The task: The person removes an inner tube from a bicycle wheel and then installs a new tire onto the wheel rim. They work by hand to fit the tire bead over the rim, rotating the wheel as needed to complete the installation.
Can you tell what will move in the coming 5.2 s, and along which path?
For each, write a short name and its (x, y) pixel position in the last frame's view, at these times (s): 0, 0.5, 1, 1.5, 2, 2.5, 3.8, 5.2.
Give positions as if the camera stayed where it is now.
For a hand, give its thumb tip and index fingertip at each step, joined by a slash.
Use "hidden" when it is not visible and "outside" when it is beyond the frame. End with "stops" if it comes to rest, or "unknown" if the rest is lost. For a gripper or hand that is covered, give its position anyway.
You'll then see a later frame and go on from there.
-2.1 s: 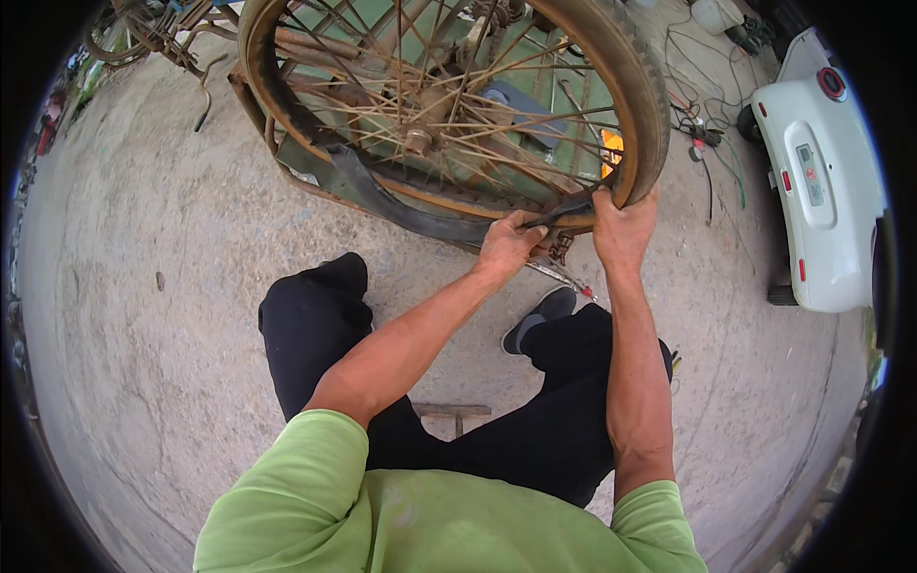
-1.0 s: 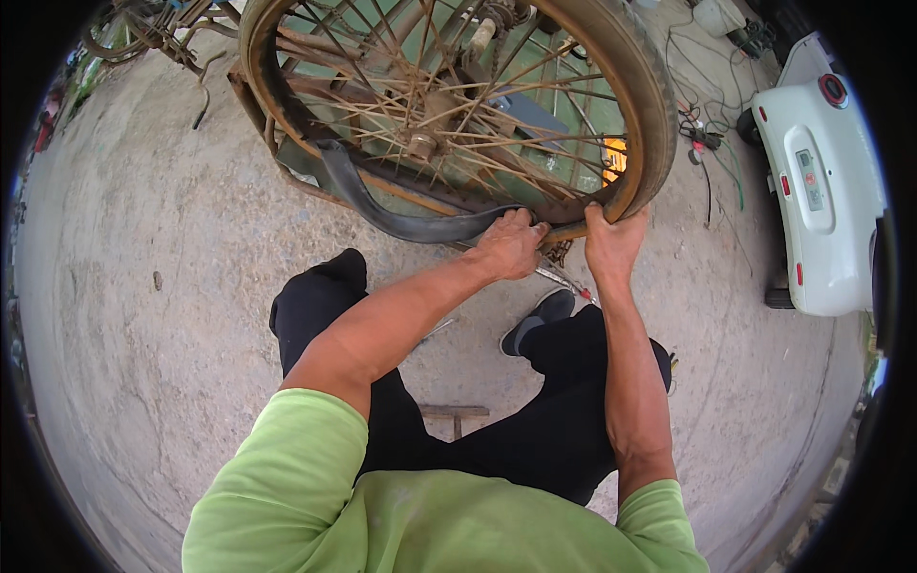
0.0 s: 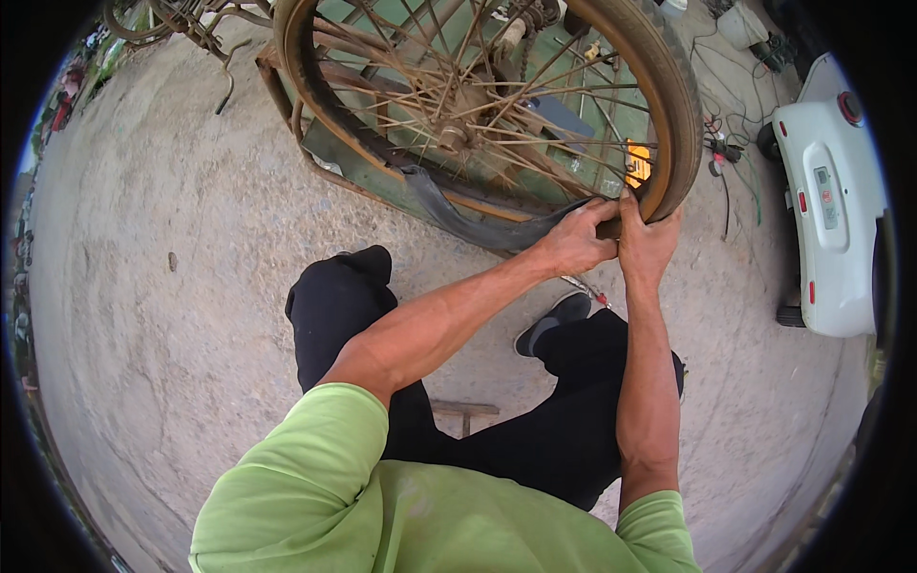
black rubber inner tube: (484, 233) (472, 229) (470, 222) (465, 206) (468, 219) (478, 209) (477, 206) (497, 204)
left hand: (620, 249)/(626, 214) (577, 227)/(572, 213) (563, 222)/(560, 212) (569, 231)/(566, 228) (569, 251)/(576, 224) (579, 252)/(584, 222) (562, 215)/(556, 199) (572, 250)/(573, 226)

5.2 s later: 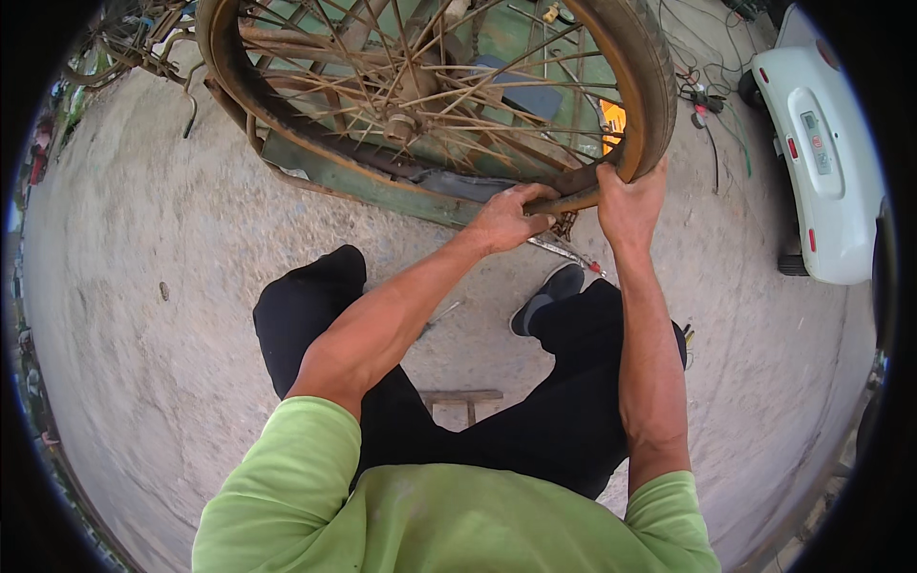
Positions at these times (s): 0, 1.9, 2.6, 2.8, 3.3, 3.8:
left hand: (553, 225)/(552, 199) (525, 204)/(521, 194) (546, 221)/(547, 198) (554, 224)/(547, 197) (526, 192)/(520, 180) (512, 196)/(505, 181)

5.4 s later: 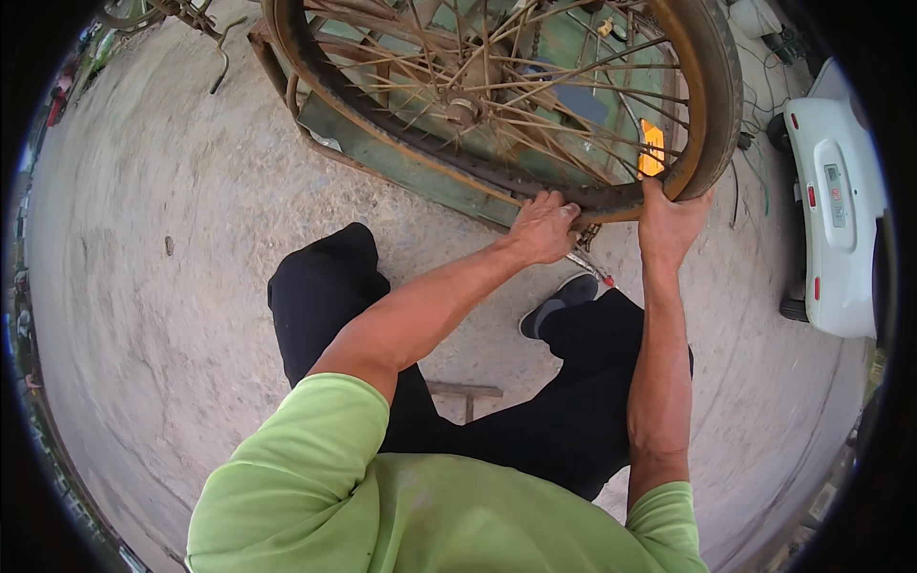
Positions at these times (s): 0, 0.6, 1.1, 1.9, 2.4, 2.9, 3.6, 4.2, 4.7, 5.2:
rusty spoked wheel with tire: (483, 93) (483, 93) (486, 91) (480, 94) (476, 94) (478, 88) (475, 86) (474, 84) (508, 61) (544, 58)
left hand: (568, 237)/(566, 214) (586, 248)/(595, 213) (584, 244)/(585, 208) (523, 238)/(524, 213) (538, 237)/(540, 207) (539, 226)/(536, 198) (576, 249)/(559, 205) (600, 250)/(583, 215) (639, 217)/(623, 186) outside
right hand: (651, 174)/(679, 163) (661, 160)/(690, 154) (646, 166)/(674, 163) (626, 193)/(641, 185) (631, 189)/(647, 181) (623, 190)/(646, 178) (640, 174)/(664, 172) (651, 160)/(685, 154) (663, 91)/(703, 47) (662, 161)/(726, 146)

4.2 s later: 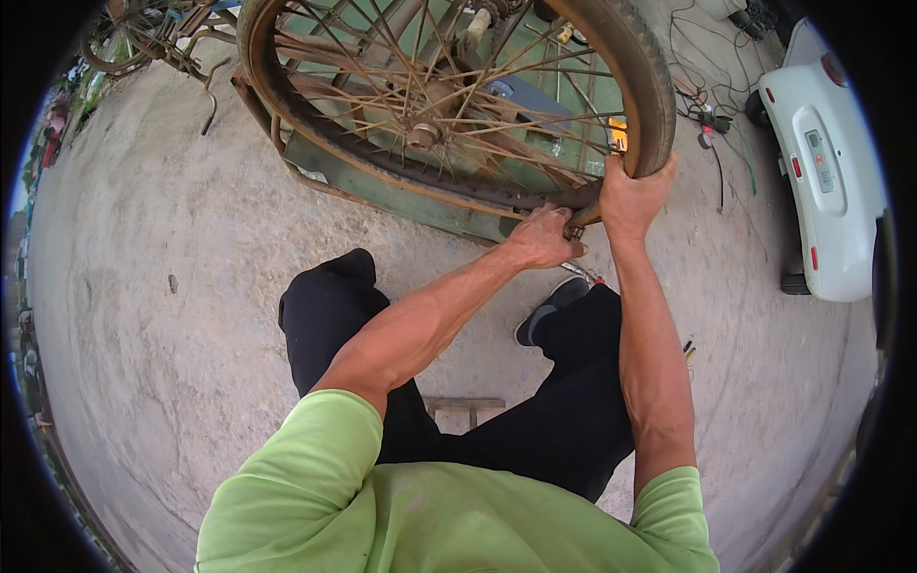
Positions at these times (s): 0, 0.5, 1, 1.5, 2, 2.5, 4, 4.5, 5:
rusty spoked wheel with tire: (441, 106) (459, 81) (474, 75) (424, 68) (411, 70) (405, 68) (424, 66) (416, 59) (403, 64)
left hand: (580, 249)/(561, 218) (604, 208)/(588, 182) outside outside outside outside outside outside outside
right hand: (613, 153)/(645, 142) (604, 84)/(638, 34) (616, 150)/(679, 125) (528, 1)/outside outside outside outside/(639, 23) outside outside

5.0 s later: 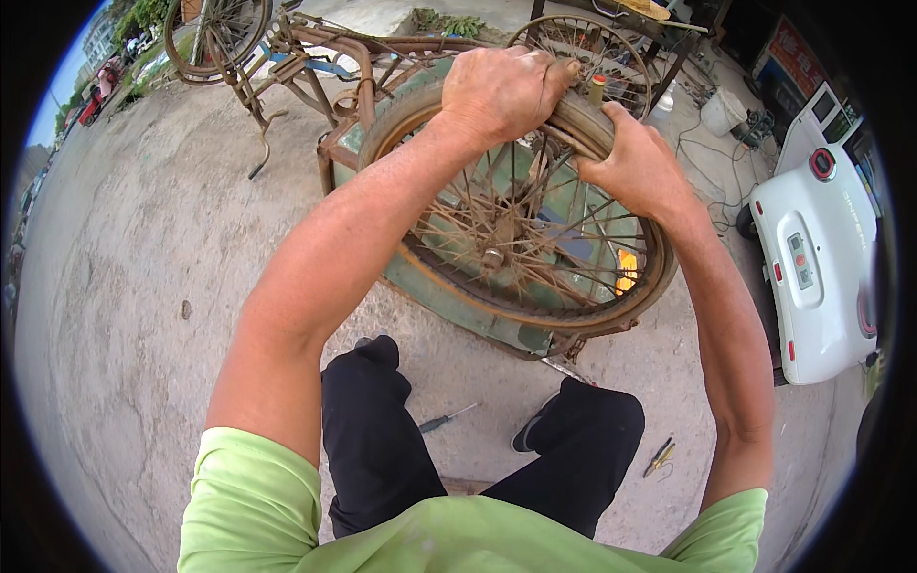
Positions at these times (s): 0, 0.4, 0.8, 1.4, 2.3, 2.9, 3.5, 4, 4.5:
left hand: (576, 68)/(538, 75) (545, 65)/(511, 68) (506, 57)/(476, 74) (498, 46)/(470, 68) (620, 90)/(554, 97) (547, 119)/(547, 79) (543, 112)/(543, 81) (545, 114)/(544, 87) (520, 55)/(487, 78)
right hand: (582, 163)/(604, 110) (585, 158)/(603, 105) (603, 172)/(620, 123) (592, 160)/(611, 114) (571, 154)/(594, 124) (557, 123)/(570, 107) (573, 146)/(591, 113) (577, 132)/(587, 105) (546, 113)/(547, 89)

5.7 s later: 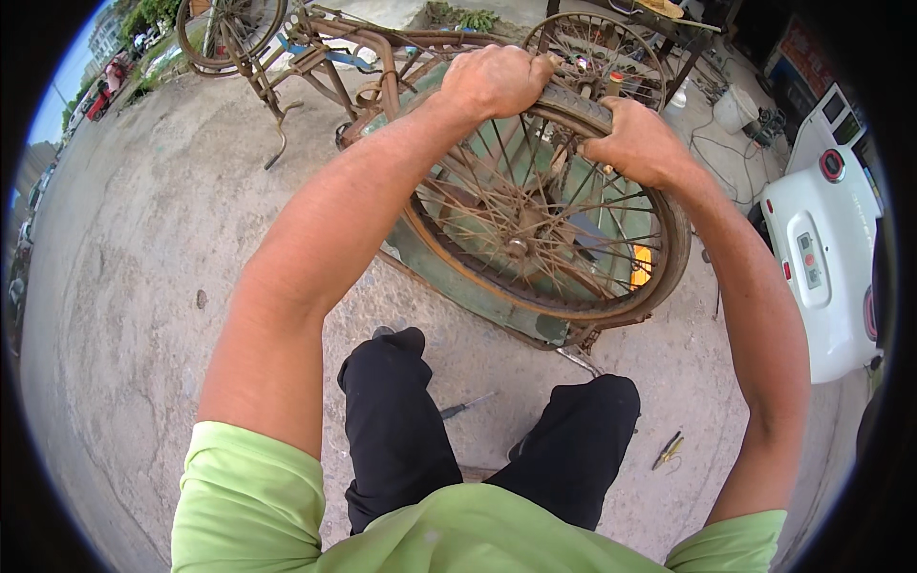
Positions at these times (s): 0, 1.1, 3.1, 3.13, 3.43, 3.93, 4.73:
rusty spoked wheel with tire: (533, 205) (532, 212) (553, 212) (553, 210) (545, 210) (555, 211) (546, 213)
left hand: (548, 62)/(523, 77) (575, 26)/(548, 35) (652, 97)/(600, 101) (651, 97)/(598, 100) (646, 105)/(616, 97) (633, 108)/(596, 100) (631, 105)/(601, 96)
right hand: (588, 147)/(600, 114) (590, 130)/(595, 112) (624, 150)/(648, 146) (623, 149)/(649, 146) (640, 163)/(662, 160) (638, 164)/(649, 154) (640, 167)/(658, 157)

